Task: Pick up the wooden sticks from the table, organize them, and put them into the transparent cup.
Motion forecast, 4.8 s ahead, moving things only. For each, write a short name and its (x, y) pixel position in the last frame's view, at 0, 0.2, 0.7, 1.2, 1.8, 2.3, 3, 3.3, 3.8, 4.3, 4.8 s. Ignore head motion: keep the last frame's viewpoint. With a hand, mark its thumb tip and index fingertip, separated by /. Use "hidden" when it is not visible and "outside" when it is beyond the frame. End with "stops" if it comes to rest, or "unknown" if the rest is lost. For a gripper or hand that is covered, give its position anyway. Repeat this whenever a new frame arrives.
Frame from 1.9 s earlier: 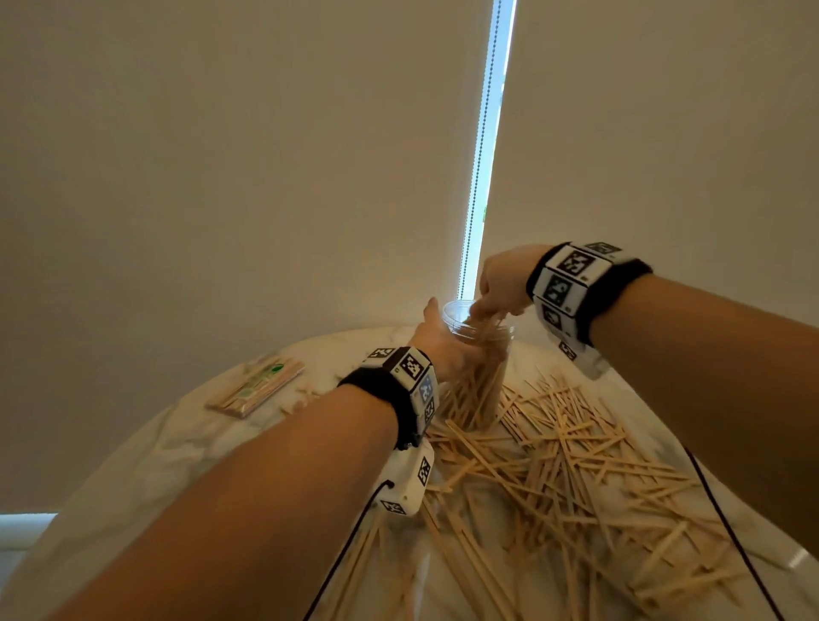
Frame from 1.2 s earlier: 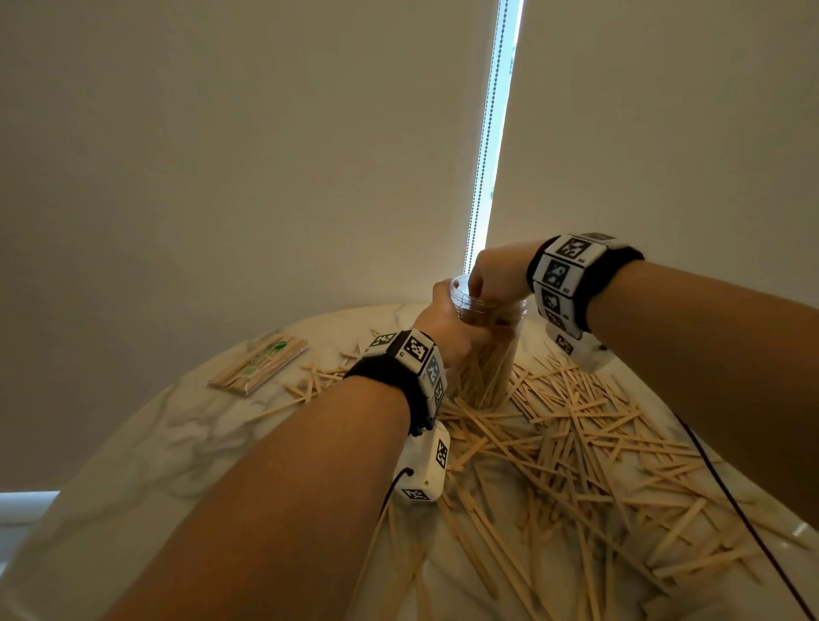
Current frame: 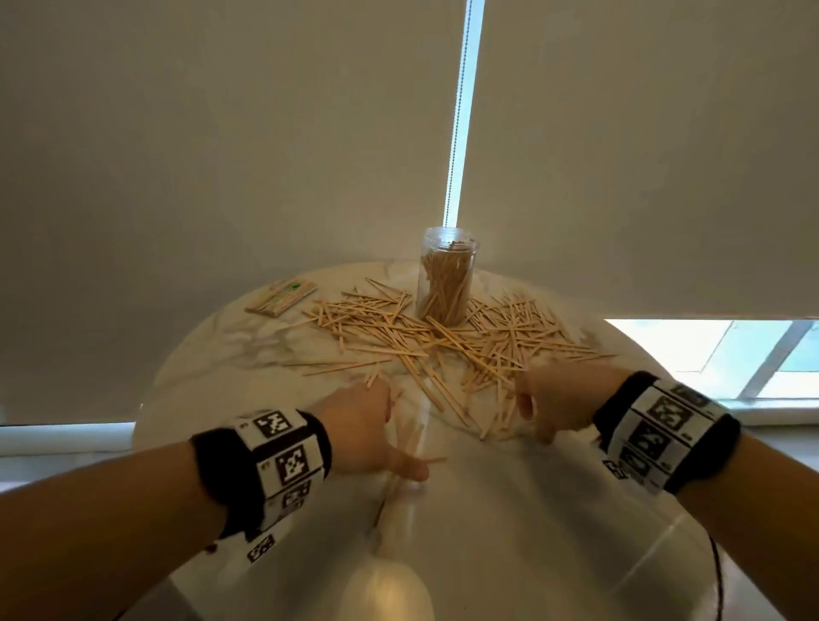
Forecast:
bundle of wooden sticks: hidden hidden hidden hidden (380, 323) (395, 329) (301, 317) (344, 349) (356, 373) (404, 369) (367, 329)
left hand: (431, 474)/(389, 420) (413, 455)/(362, 391) (373, 397)/(364, 392) (376, 393)/(366, 372) (436, 308)/(409, 329) (419, 314)/(429, 329) (326, 343)/(312, 338) (352, 372)/(343, 351) (357, 383)/(343, 377) (415, 356)/(427, 365) (383, 338)/(362, 353)
right hand: (534, 437)/(529, 420) (508, 422)/(506, 419) (450, 394)/(449, 377) (451, 389)/(443, 391) (443, 299)/(442, 298) (416, 302)/(435, 286) (439, 473)/(458, 476) (464, 435)/(466, 437) (470, 417)/(475, 432) (419, 366)/(430, 363) (571, 355)/(574, 373)

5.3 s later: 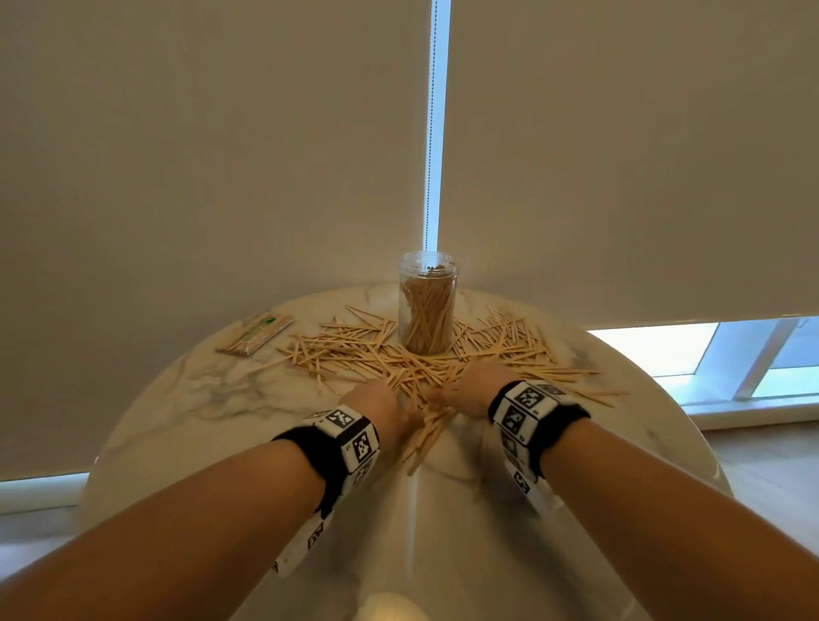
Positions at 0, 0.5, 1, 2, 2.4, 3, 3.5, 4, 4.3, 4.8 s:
bundle of wooden sticks: hidden hidden hidden (366, 387) (372, 397) (354, 409) (362, 400) (373, 335) (355, 310) (364, 294)
left hand: (412, 410)/(388, 417) (393, 423)/(372, 413) (365, 442)/(351, 439) (382, 375)/(393, 391) (384, 367)/(396, 368) (381, 369)/(376, 396) (388, 371)/(398, 392) (386, 308)/(398, 337) (368, 261)/(373, 292) (366, 270)/(380, 285)
right hand: (424, 393)/(469, 407) (440, 415)/(453, 413) (461, 440)/(475, 435) (435, 396)/(438, 393) (389, 405)/(385, 405) (475, 478)/(485, 468) (461, 414)/(461, 421) (404, 288)/(408, 295) (388, 341)/(391, 342) (376, 345)/(383, 342)

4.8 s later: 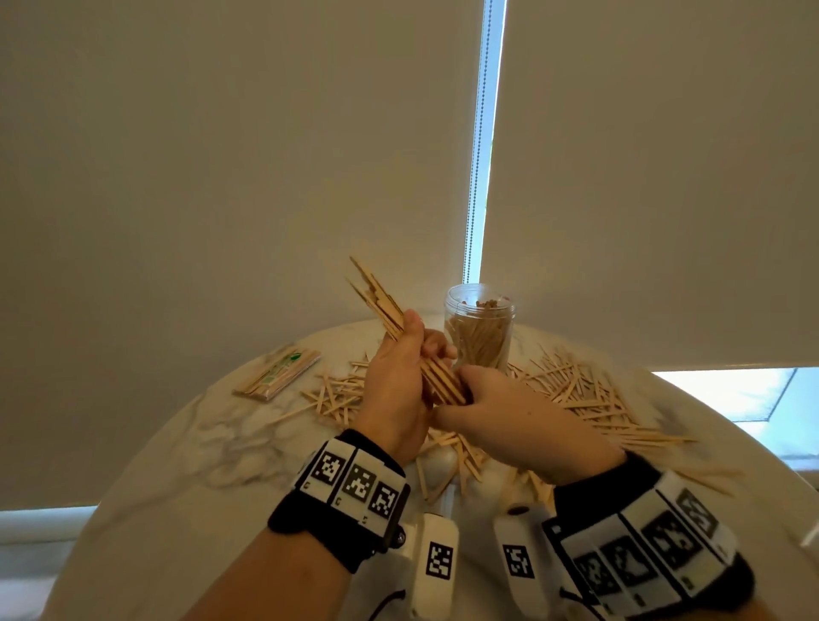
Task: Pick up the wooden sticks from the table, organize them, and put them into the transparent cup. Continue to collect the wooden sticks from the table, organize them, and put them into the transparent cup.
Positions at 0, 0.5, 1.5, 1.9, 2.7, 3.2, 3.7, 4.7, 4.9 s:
bundle of wooden sticks: (409, 342) (438, 327) (468, 384) (493, 386) (482, 370) (476, 378) (507, 278) (483, 338) (485, 344)
left hand: (412, 312)/(429, 330) (460, 322)/(497, 332) (468, 324)/(498, 347) (505, 335)/(489, 394) (470, 321)/(466, 371) (447, 320)/(481, 348) (513, 346)/(425, 295) (503, 344)/(452, 291) (495, 348)/(450, 292)
right hand: (424, 410)/(432, 406) (447, 382)/(449, 395) (466, 395)/(470, 383) (453, 424)/(484, 377) (467, 398)/(491, 382) (461, 407)/(467, 378) (500, 263)/(523, 280) (474, 305)/(480, 305) (464, 308)/(457, 310)

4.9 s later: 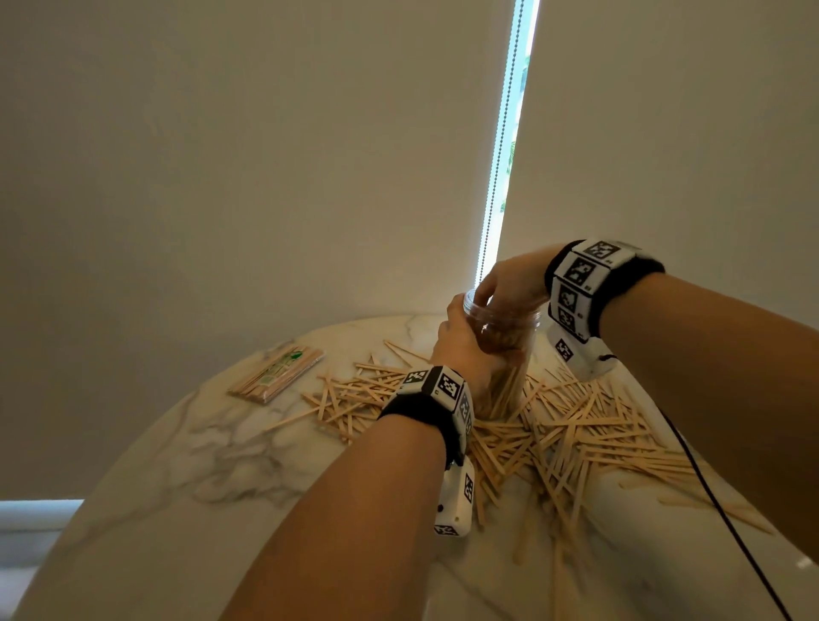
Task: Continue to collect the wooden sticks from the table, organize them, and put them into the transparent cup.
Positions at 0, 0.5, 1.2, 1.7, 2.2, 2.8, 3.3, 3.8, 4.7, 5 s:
bundle of wooden sticks: hidden hidden (460, 445) (475, 462) (499, 401) (413, 430) (393, 432) (427, 495) (370, 516) (385, 491)
left hand: (515, 358)/(467, 294) (389, 372)/(361, 360) (364, 427)/(340, 420) (346, 446)/(341, 441) (455, 370)/(417, 418) (427, 403)/(453, 434) (402, 375)/(408, 392) (493, 454)/(454, 500) (357, 375)/(374, 462) (409, 399)/(412, 454)
right hand: (483, 312)/(474, 314) (475, 365)/(506, 383) (470, 465)/(479, 461) (495, 488)/(496, 478) (490, 392)/(488, 408) (440, 465)/(422, 476) (424, 530)/(425, 525) (512, 308)/(501, 251) outside (400, 549)/(422, 601)

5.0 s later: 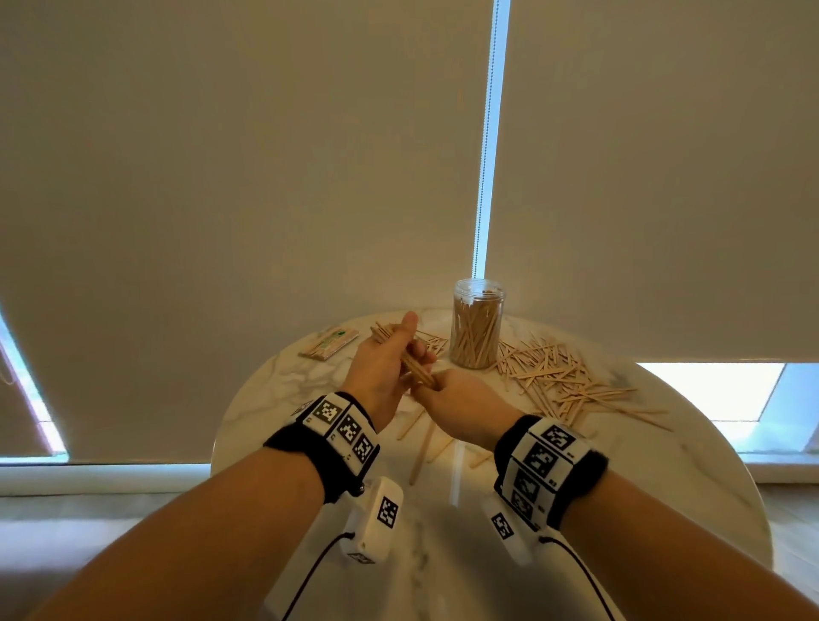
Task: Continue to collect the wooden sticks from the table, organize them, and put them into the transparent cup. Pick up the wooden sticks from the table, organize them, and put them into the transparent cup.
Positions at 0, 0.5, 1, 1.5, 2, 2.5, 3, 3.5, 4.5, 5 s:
bundle of wooden sticks: (404, 356) (428, 374) (497, 269) (483, 319) hidden hidden hidden hidden hidden hidden
bundle of wooden sticks: hidden hidden hidden hidden hidden (422, 454) (450, 439) (481, 423) hidden hidden
left hand: (414, 313)/(416, 337) (413, 324)/(417, 365) (467, 311)/(441, 295) (485, 319)/(456, 285) (487, 320)/(455, 285) (459, 449)/(417, 436) (430, 443)/(423, 434) (509, 377)/(491, 414) (448, 380)/(412, 392) unknown
right hand: (412, 385)/(423, 410) (412, 377)/(441, 393) (497, 258)/(517, 271) (488, 296)/(484, 286) (467, 278)/(469, 279) (496, 447)/(529, 450) (526, 443)/(529, 450) (498, 391)/(498, 397) (502, 407)/(533, 413) unknown

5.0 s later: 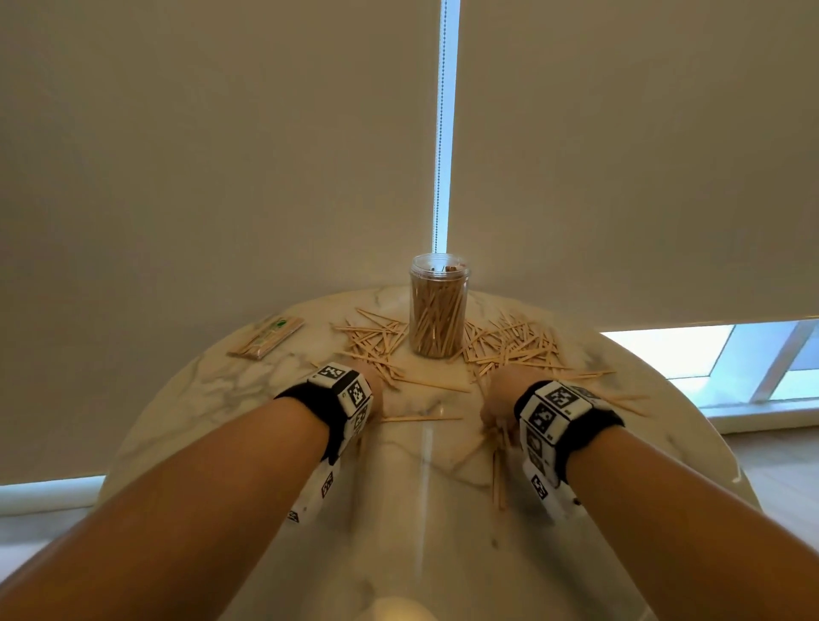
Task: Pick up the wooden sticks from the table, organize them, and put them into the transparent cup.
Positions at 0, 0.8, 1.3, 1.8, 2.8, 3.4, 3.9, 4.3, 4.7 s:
bundle of wooden sticks: hidden (348, 380) (372, 383) (414, 374) (394, 367) (350, 432) (362, 426) (358, 386) (353, 403)
small bunch of wooden sticks: hidden hidden hidden hidden (442, 439) (423, 435) (507, 412) (498, 414) (490, 422)

